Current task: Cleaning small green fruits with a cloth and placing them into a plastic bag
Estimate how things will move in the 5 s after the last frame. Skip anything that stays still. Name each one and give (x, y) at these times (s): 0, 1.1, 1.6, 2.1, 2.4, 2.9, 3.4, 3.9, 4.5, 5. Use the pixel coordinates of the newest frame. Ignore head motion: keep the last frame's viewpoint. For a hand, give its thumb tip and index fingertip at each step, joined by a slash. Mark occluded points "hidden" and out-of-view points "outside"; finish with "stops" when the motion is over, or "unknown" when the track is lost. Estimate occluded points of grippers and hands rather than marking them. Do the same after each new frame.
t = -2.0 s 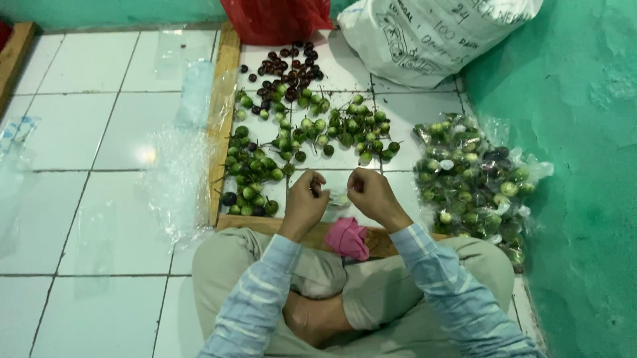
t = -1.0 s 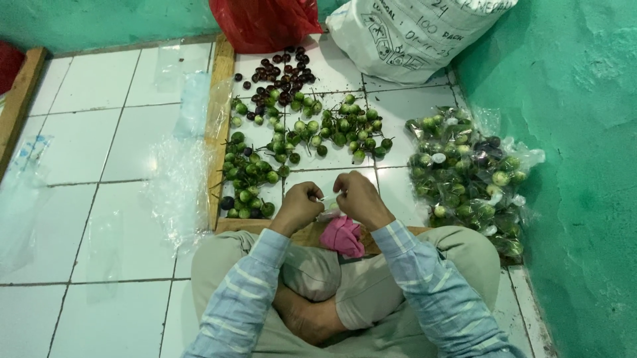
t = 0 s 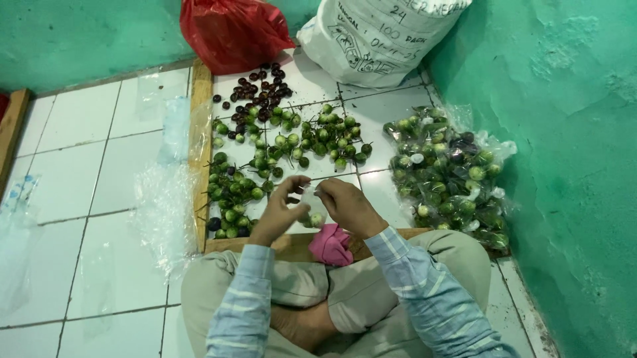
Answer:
small clear plastic bag of green fruits: (315, 211) (316, 232) (343, 178) (323, 239) (314, 229) (301, 229) (299, 224) (298, 229) (303, 235) (297, 236)
left hand: (311, 206)/(312, 183) (311, 229)/(311, 231) (318, 196)/(325, 183) (314, 212)/(321, 212) (304, 222)/(307, 216) (295, 226)/(294, 222) (298, 222)/(297, 220) (297, 223)/(297, 226) (301, 224)/(302, 226) (293, 224)/(296, 225)
right hand: (321, 194)/(319, 199) (324, 218)/(317, 225) (326, 205)/(338, 220) (318, 215)/(316, 214) (309, 219)/(304, 214) (300, 235)/(288, 219) (300, 225)/(294, 208) (297, 227)/(294, 223) (303, 227)/(305, 226) (294, 246)/(291, 224)

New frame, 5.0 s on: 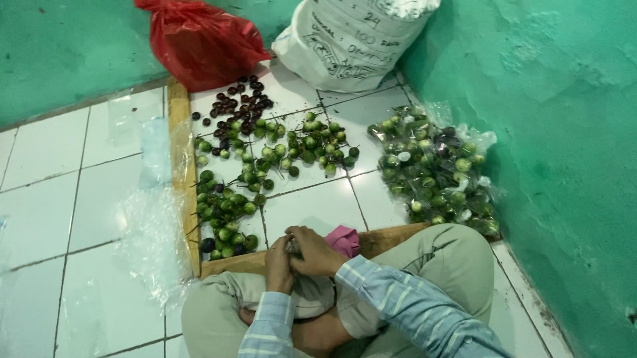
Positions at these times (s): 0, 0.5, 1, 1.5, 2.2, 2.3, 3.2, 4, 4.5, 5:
small clear plastic bag of green fruits: (294, 248) (314, 208) (405, 130) (408, 128) (398, 136) stops
pink cloth: (342, 241) (342, 241) (342, 241) (342, 241) (342, 241) (344, 246) (308, 231) (318, 228) (343, 196) (350, 175)
left hand: (288, 236)/(291, 237) (286, 235)/(293, 237) (375, 157)/(368, 152) (398, 127)/(396, 131) (346, 235)/(329, 235) (343, 246)/(329, 246) (288, 224)/(294, 235) (301, 220)/(305, 227) (328, 180)/(326, 180) (350, 170)/(351, 160)
right hand: (294, 258)/(288, 236) (322, 220)/(319, 189) (398, 135)/(410, 127) (407, 133)/(419, 126) (369, 167)/(376, 156) (364, 174)/(370, 164) (325, 222)/(330, 217) (314, 215)/(329, 198) (339, 186)/(340, 192) (344, 169)/(339, 174)

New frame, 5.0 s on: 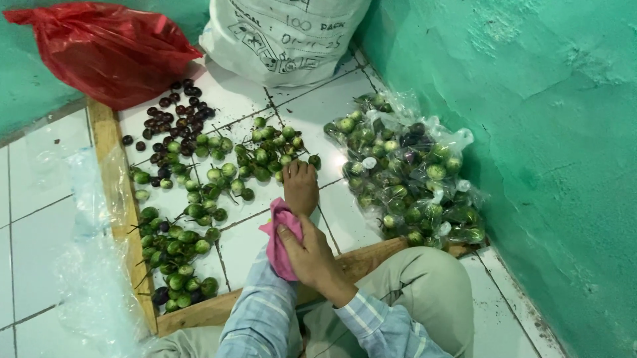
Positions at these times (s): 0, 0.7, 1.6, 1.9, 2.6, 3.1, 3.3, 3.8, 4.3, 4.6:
pink cloth: (283, 238) (275, 245) (269, 266) (285, 237) (262, 280) (263, 263) (251, 271) (266, 278) (249, 274) (268, 278)
small green fruit with stem: (298, 171) hidden (265, 272) (240, 256) (252, 264) (261, 271) (257, 262) hidden hidden hidden
left hand: (313, 182)/(311, 171) (281, 240)/(273, 225) (275, 278)/(261, 255) (241, 260)/(239, 255) (267, 269)/(269, 265) (265, 269)/(267, 268) (261, 262)/(265, 262) (272, 261)/(278, 261) (254, 265)/(265, 267) (283, 285)/(287, 280)
right hand: (279, 224)/(278, 224) (278, 230)/(278, 229) (247, 253)/(269, 270) (295, 217)/(286, 229) (244, 265)/(266, 275) (254, 249)/(259, 259) (235, 271)/(241, 249) (249, 273)/(265, 268) (240, 268)/(246, 261) (258, 276)/(260, 269)

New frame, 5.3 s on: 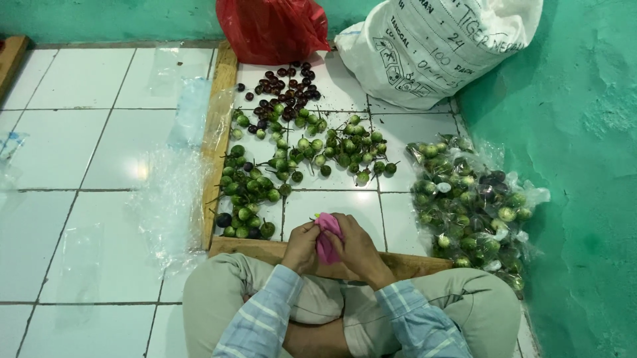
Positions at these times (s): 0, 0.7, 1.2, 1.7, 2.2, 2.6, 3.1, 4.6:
pink cloth: (328, 237) (338, 217) (339, 231) (337, 229) (359, 218) (381, 212) (384, 212) (338, 233)
small green fruit with stem: (267, 229) (267, 229) (267, 229) (267, 229) (267, 229) (267, 229) hidden (320, 239)
left hand: (323, 226)/(324, 228) (328, 214)/(331, 214) (327, 213)/(332, 216) (336, 240)/(340, 237) (341, 236)/(337, 231) (332, 225)/(321, 223) (302, 218)/(289, 221) (323, 222)/(329, 226)
right hand: (325, 231)/(327, 215) (341, 214)/(342, 204) (342, 212)/(347, 230) (327, 227)/(334, 217) (354, 217)/(351, 213) (381, 202)/(382, 199) (380, 201)/(382, 198) (331, 224)/(334, 236)

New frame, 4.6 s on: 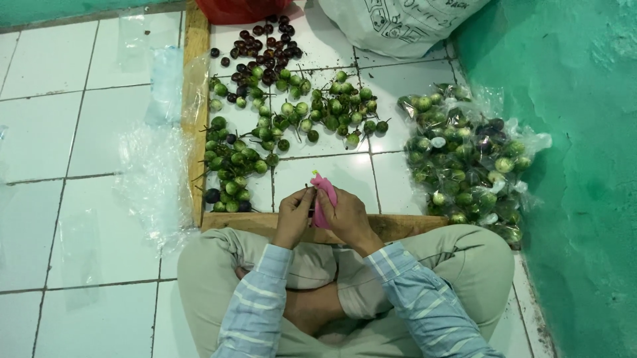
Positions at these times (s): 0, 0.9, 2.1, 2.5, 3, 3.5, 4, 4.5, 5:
pink cloth: (323, 199) (327, 200) (337, 188) (327, 189) (318, 199) (328, 183) (337, 181) (357, 169) (324, 195)
small green fruit with stem: (311, 206) (313, 201) (322, 206) (319, 205) (314, 203) (310, 201) (319, 206) (316, 187) hidden
left hand: (312, 189)/(320, 192) (325, 207)/(320, 184) (345, 216)/(339, 199) (320, 194)/(322, 192) (314, 201)/(318, 198) (328, 207)/(312, 172) (335, 208)/(321, 173) (321, 196)/(315, 178) (319, 190)/(325, 189)
right hand: (314, 190)/(321, 202) (320, 200)/(324, 198) (334, 183)/(335, 183) (322, 195)/(322, 169) (317, 199)/(321, 195) (301, 200)/(319, 179) (335, 182)/(337, 188) (354, 167)/(349, 172) (324, 194)/(328, 191)

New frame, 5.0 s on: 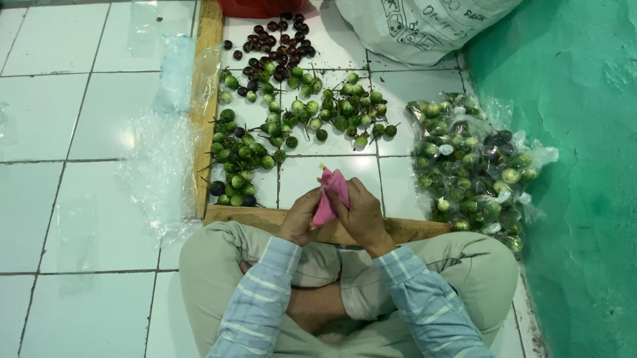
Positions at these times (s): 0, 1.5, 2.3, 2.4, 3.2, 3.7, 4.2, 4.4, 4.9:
pink cloth: (331, 195) (328, 193) (358, 177) (333, 185) (356, 174) (345, 180) (364, 171) (365, 171) (334, 186)
small green fruit with stem: hidden hidden (327, 189) (327, 189) (332, 190) (329, 202) (341, 200) (343, 196) hidden
left hand: (324, 190)/(330, 189) (311, 183)/(321, 198) (324, 184)/(322, 184) (323, 186)/(323, 186) (326, 191)/(327, 187) (343, 209)/(337, 197) (345, 204)/(340, 176) (354, 203)/(352, 187) (327, 192)/(331, 188)
right hand: (331, 193)/(336, 190) (320, 198)/(326, 197) (366, 169)/(354, 172) (338, 185)/(336, 175) (354, 175)/(345, 180) (346, 184)/(345, 180) (367, 167)/(367, 172) (365, 168)/(364, 172) (333, 191)/(339, 184)

